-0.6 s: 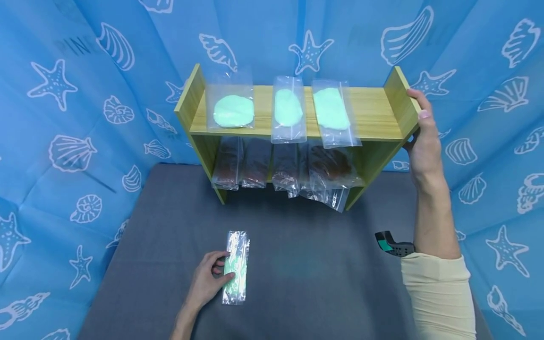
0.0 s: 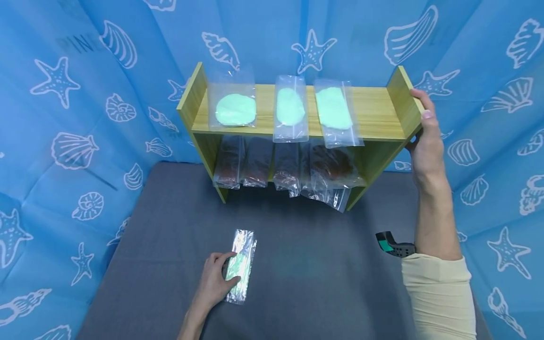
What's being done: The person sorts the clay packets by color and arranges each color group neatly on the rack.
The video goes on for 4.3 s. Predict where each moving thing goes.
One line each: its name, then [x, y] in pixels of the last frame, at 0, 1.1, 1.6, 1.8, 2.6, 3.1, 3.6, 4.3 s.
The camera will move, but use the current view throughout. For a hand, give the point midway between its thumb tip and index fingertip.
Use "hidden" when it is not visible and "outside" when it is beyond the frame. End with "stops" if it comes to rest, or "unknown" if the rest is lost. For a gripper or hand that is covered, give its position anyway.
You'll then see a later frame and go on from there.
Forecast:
green clay packet: [241, 266] [247, 266] [253, 263] [256, 261] [265, 250] [271, 242] [286, 235] [312, 217]
left hand: [244, 265] [254, 267] [258, 259] [257, 260] [266, 251] [273, 244] [286, 240] [312, 227]

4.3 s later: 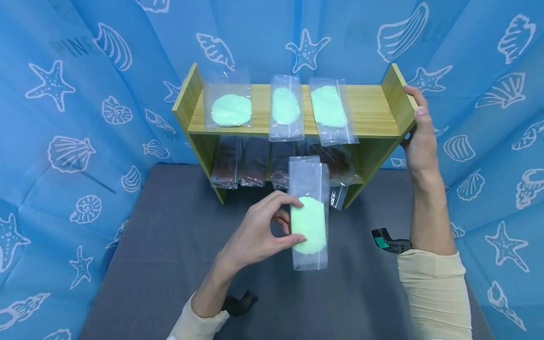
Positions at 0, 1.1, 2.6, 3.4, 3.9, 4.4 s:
green clay packet: [309, 215] [334, 132] [370, 103] [371, 108] stops
left hand: [309, 224] [333, 144] [366, 100] [370, 107] [370, 102] [354, 105]

